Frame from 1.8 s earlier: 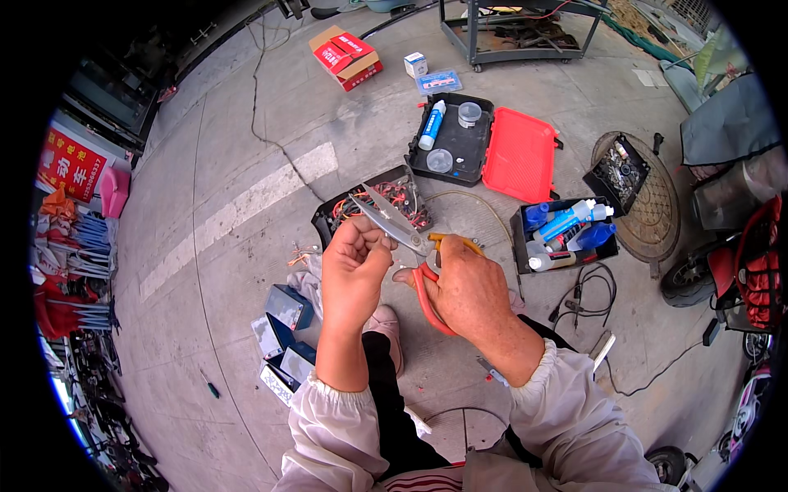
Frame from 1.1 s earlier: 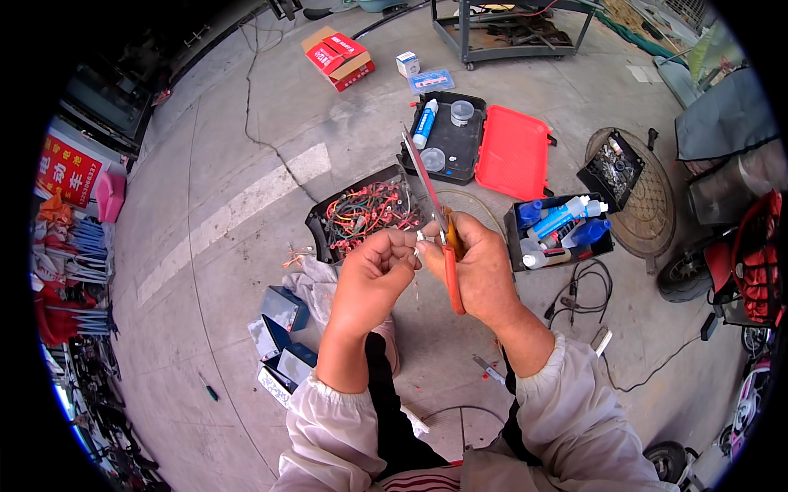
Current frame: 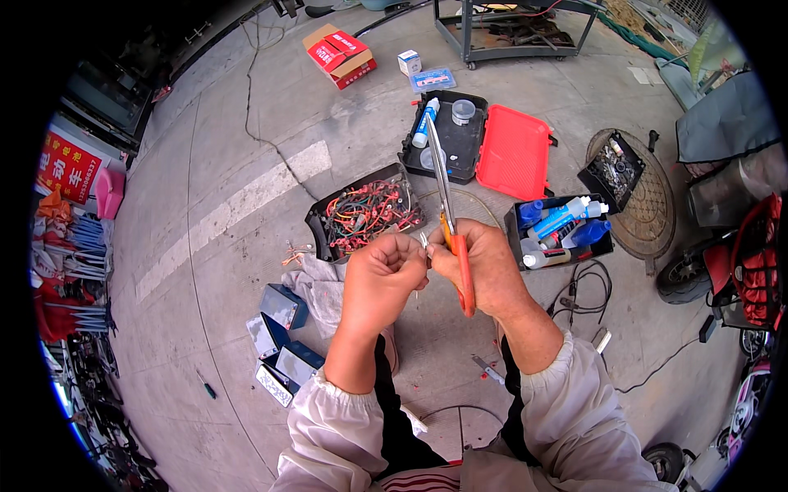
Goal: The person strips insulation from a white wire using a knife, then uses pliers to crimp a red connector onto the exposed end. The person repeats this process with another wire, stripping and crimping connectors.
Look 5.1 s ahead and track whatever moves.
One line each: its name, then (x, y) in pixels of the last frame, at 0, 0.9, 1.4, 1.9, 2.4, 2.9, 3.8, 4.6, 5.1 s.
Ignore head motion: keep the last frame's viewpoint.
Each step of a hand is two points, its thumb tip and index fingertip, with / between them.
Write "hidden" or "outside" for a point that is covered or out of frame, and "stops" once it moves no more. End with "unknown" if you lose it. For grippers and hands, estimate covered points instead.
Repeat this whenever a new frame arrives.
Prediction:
left hand: (424, 253)/(424, 259) (418, 245)/(419, 241) (416, 249)/(418, 249) (424, 252)/(422, 246) (425, 247)/(421, 244) (426, 244)/(422, 237) (426, 242)/(422, 235) (423, 241)/(425, 239) (422, 246)/(426, 248)
right hand: (431, 250)/(432, 252) (428, 251)/(441, 251) (428, 258)/(432, 259) (434, 250)/(435, 256) (437, 244)/(434, 253) (431, 245)/(435, 251) (433, 241)/(434, 245) (438, 236)/(440, 245) (438, 236)/(441, 249)

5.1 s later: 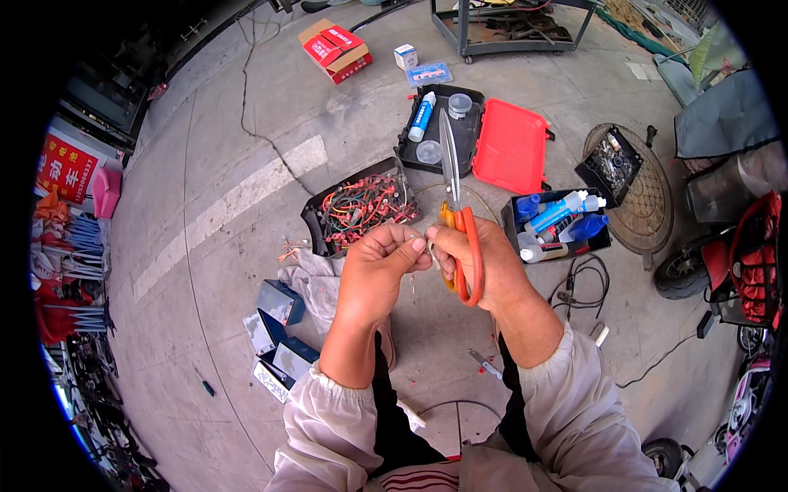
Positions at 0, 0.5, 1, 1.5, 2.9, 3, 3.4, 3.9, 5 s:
scissors with orange and yellow handles: (456, 209) (476, 208) (452, 220) (449, 222) (438, 252) (439, 240) (427, 233) (456, 233) (409, 253)
short white wire: (430, 246) (430, 246) (407, 239) (417, 243) (356, 221) (372, 226) (419, 243) (429, 245) (399, 263)
left hand: (418, 239)/(423, 241) (406, 229)/(408, 230) (380, 222)/(384, 225) (393, 223)/(394, 226) (333, 203)/(336, 208) (353, 207)/(356, 212) (399, 220)/(400, 220) (414, 227)/(416, 234) (389, 253)/(394, 255)
right hand: (434, 229)/(438, 242) (450, 216)/(453, 228) (434, 241)/(431, 244) (425, 253)/(427, 253) (421, 280)/(423, 279) (425, 265)/(427, 260) (417, 256)/(435, 238) (439, 245)/(434, 250) (405, 273)/(390, 262)

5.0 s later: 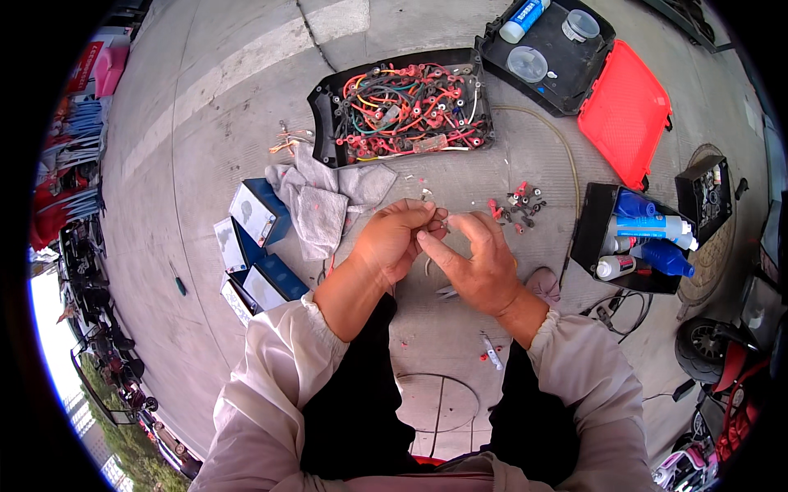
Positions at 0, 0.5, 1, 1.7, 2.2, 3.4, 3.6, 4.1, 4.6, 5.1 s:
short white wire: (440, 224) (447, 224) (458, 214) (469, 231) (465, 225) (460, 218) stops
left hand: (429, 202)/(434, 207) (431, 199)/(435, 205) (433, 197)/(439, 197) (448, 209)/(453, 213) (454, 213)/(454, 216) (452, 206)/(447, 207) (446, 204)/(441, 208) (447, 203)/(441, 207) (450, 206)/(444, 210) (453, 212)/(451, 213)
right hand: (446, 253)/(428, 236) (433, 237)/(443, 212) (450, 235)/(459, 205) (481, 215)/(481, 215) (472, 223)/(475, 224) (475, 218)/(467, 239) (459, 241)/(471, 226) (461, 234)/(465, 232) (470, 222)/(461, 242) (466, 230)/(472, 221)

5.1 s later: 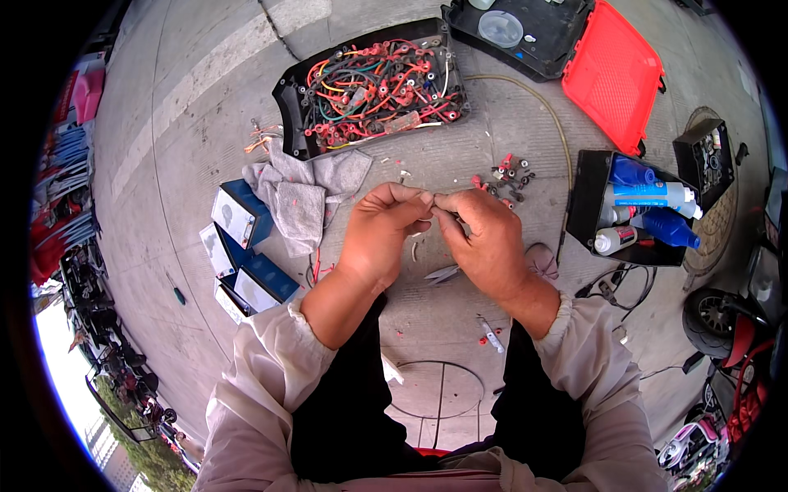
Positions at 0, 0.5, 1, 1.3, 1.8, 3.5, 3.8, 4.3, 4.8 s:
short white wire: (435, 203) (440, 200) (437, 206) (438, 212) (439, 215) (433, 218) (436, 208) (438, 206) (427, 219)
left hand: (425, 196)/(423, 197) (418, 198)/(431, 195) (424, 203)/(421, 200) (432, 210)/(425, 206) (431, 210)/(424, 211) (427, 214)/(416, 214) (416, 201)/(425, 205) (411, 199)/(429, 195) (427, 210)/(428, 220)
right hand: (440, 214)/(445, 204) (450, 209)/(455, 203) (445, 211)/(448, 210) (449, 214)/(446, 227) (450, 216)/(447, 228) (439, 223)/(445, 238) (448, 213)/(445, 237) (451, 211)/(444, 234) (432, 227)/(435, 238)

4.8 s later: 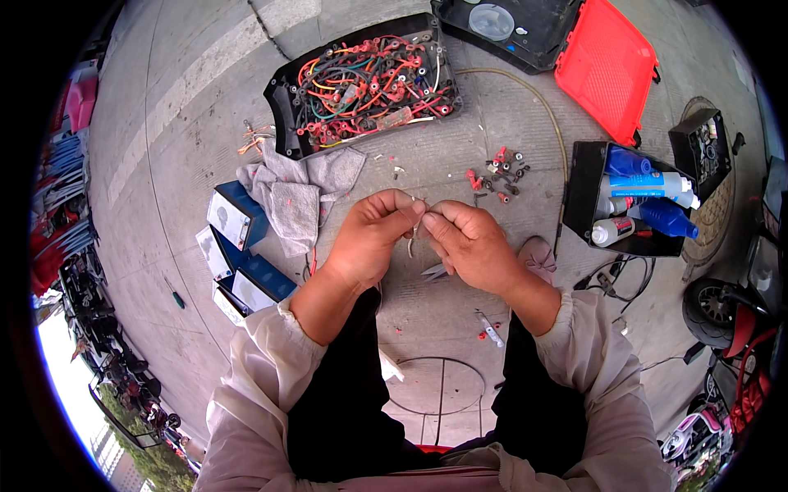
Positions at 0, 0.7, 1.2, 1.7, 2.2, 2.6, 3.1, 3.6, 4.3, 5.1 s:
short white wire: (420, 214) (419, 213) (414, 220) (417, 217) (420, 226) (422, 227) (423, 229) (416, 236) (345, 187) (332, 193)
left hand: (420, 205)/(421, 215) (413, 204)/(429, 207) (419, 204)/(407, 220) (407, 201)/(431, 205) (419, 215)/(420, 220) (425, 214)/(426, 220) (410, 210)/(420, 216) (419, 224)/(423, 225) (341, 193)/(351, 191) (312, 204)/(320, 199)
right hand: (426, 222)/(429, 234) (427, 216)/(418, 244) (416, 234)/(412, 247) (427, 224)/(413, 253) (415, 239)/(419, 238) (414, 233)/(437, 232) (438, 226)/(415, 245) (412, 250)/(424, 250) (446, 189)/(448, 174) (438, 169)/(435, 165)

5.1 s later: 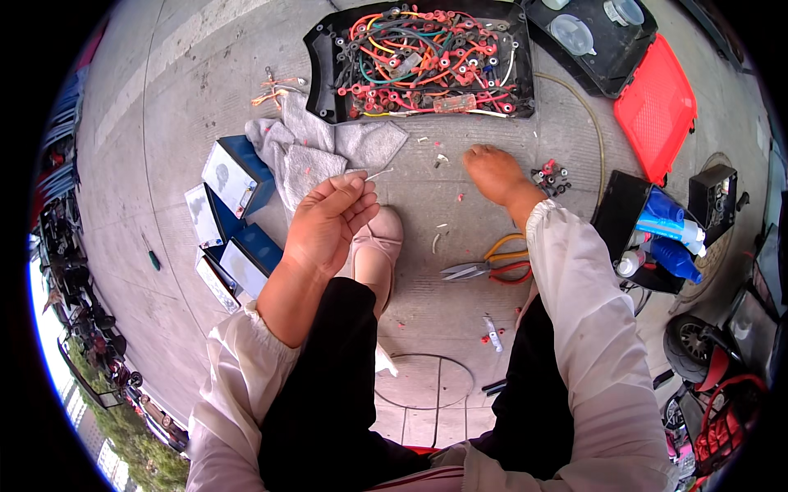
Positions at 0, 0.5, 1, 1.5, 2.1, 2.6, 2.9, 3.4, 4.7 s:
short white wire: (378, 173) (380, 172) (375, 172) (381, 178) (385, 182) (374, 176) (373, 178) (380, 174) (402, 172)
left hand: (351, 182)/(361, 178) (361, 186)/(372, 172) (357, 188)/(367, 176) (362, 191)/(372, 183) (367, 194)/(378, 192) (363, 193)/(375, 193) (363, 194)/(375, 194) (373, 190)/(385, 192) (394, 190)/(404, 189)
right hand: (478, 165)/(475, 160) (494, 160)/(493, 146) (496, 153)/(496, 147) (492, 162)/(491, 151) (490, 159)/(488, 152) (478, 173)/(475, 167) (474, 176)/(471, 172) (496, 169)/(496, 168) (497, 206)/(483, 177)

